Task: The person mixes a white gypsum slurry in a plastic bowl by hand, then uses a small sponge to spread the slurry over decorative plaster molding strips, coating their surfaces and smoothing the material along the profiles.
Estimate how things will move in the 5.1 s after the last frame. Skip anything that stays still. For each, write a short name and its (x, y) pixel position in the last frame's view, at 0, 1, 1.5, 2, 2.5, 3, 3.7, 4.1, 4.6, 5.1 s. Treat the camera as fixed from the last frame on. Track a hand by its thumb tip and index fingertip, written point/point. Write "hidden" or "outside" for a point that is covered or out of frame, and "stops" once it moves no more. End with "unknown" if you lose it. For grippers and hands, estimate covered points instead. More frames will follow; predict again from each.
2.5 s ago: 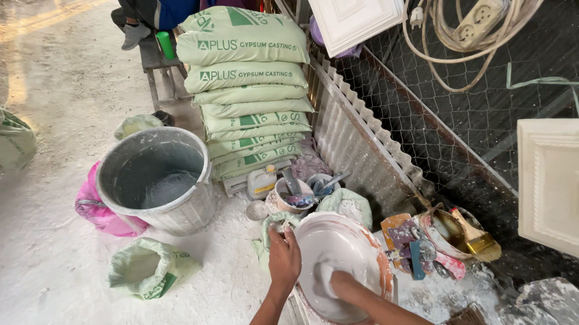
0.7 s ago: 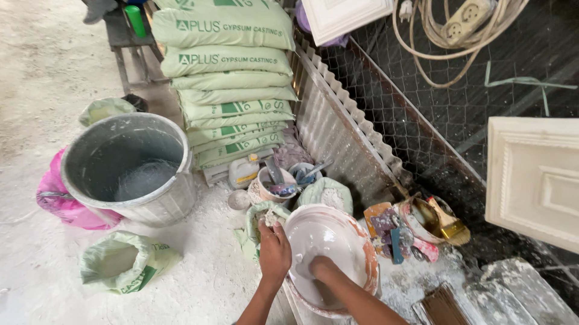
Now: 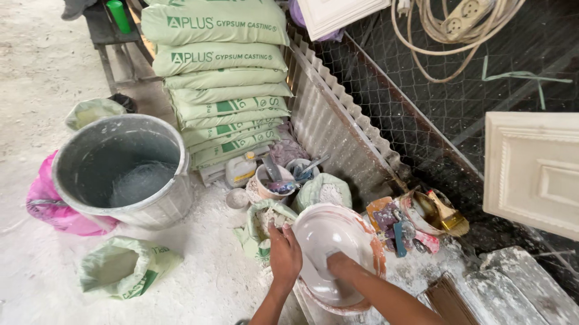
right hand: (319, 256)/(317, 257) (310, 280)/(310, 276) (312, 275)/(305, 266) (318, 302)/(319, 292) (308, 294)/(310, 285) (309, 290)/(309, 280) (322, 296)/(323, 289) (308, 281)/(312, 276) (308, 275)/(309, 266) (317, 298)/(319, 294)

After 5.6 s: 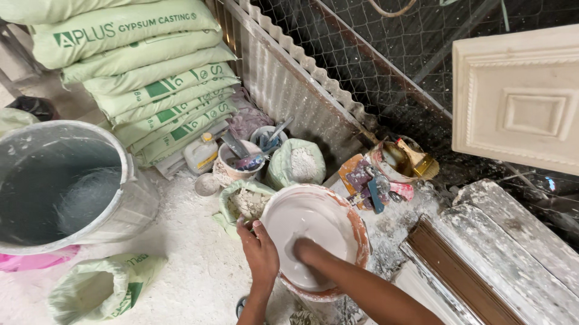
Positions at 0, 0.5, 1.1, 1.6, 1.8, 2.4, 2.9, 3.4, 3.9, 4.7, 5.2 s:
small rectangular scoop with black handle: hidden hidden hidden (371, 242) (371, 242) (371, 242) (371, 249) (438, 270) (330, 248) (326, 240) (359, 236)
left hand: (257, 222)/(242, 216) (258, 219)/(243, 213) (253, 220)/(244, 212) (244, 223)/(238, 214) (230, 229)/(224, 214) (337, 261)/(328, 257) (324, 245)/(318, 242) (340, 240)/(331, 228) (289, 234)/(286, 209) (283, 223)/(280, 212) (298, 215)/(298, 202)
right hand: (294, 252)/(295, 249) (300, 236)/(296, 232) (310, 211)/(309, 209) (307, 222)/(308, 221) (304, 216)/(306, 216) (409, 252)/(405, 256) (433, 317)/(429, 323) (401, 301)/(395, 303) (406, 287)/(400, 289) (404, 293)/(400, 294) (413, 297)/(409, 298)

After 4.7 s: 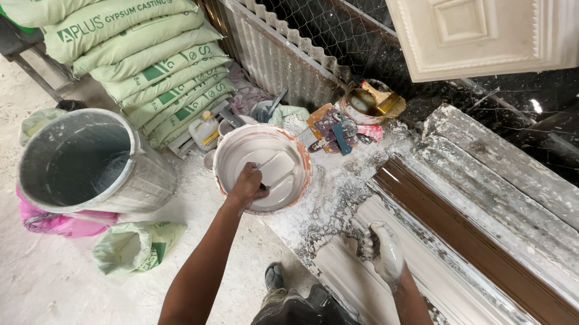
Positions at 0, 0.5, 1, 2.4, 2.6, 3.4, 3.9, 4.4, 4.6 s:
small rectangular scoop with black handle: (275, 170) (283, 150) (386, 159) (411, 168) (413, 168) (444, 191) (538, 254) outside outside
left hand: (260, 173)/(260, 166) (261, 157)/(264, 149) (337, 153)/(338, 150) (364, 175)/(365, 168) (366, 175)/(367, 168) (397, 189)/(395, 180) (463, 231)/(461, 221) (563, 312)/(557, 296) outside
right hand: (375, 226)/(372, 227) (383, 228)/(378, 230) (438, 280)/(433, 280) (477, 275)/(471, 272) (478, 277)/(474, 276) (500, 312)/(497, 311) outside outside outside

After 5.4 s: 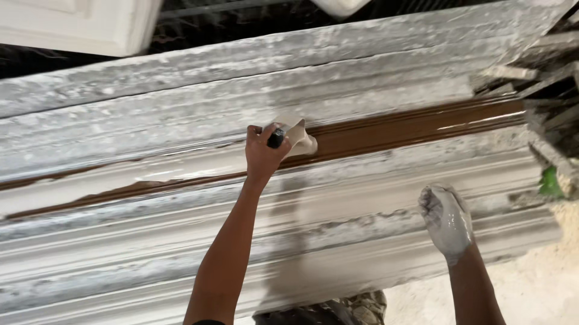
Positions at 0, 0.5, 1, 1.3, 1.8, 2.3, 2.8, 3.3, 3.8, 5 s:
small rectangular scoop with black handle: (289, 135) (427, 103) (486, 100) (368, 118) (238, 138) (74, 171) outside outside outside outside
left hand: (287, 140)/(279, 125) (429, 119)/(425, 100) (496, 115)/(482, 98) (392, 136)/(378, 120) (266, 152)/(250, 139) (113, 190)/(89, 175) outside outside outside outside
right hand: (438, 189)/(432, 189) (529, 120)/(518, 124) (491, 104)/(472, 105) (488, 111)/(478, 117) (397, 84)/(388, 88) (179, 133)/(174, 140) (78, 147)/(69, 155) (17, 169)/(22, 174) outside outside

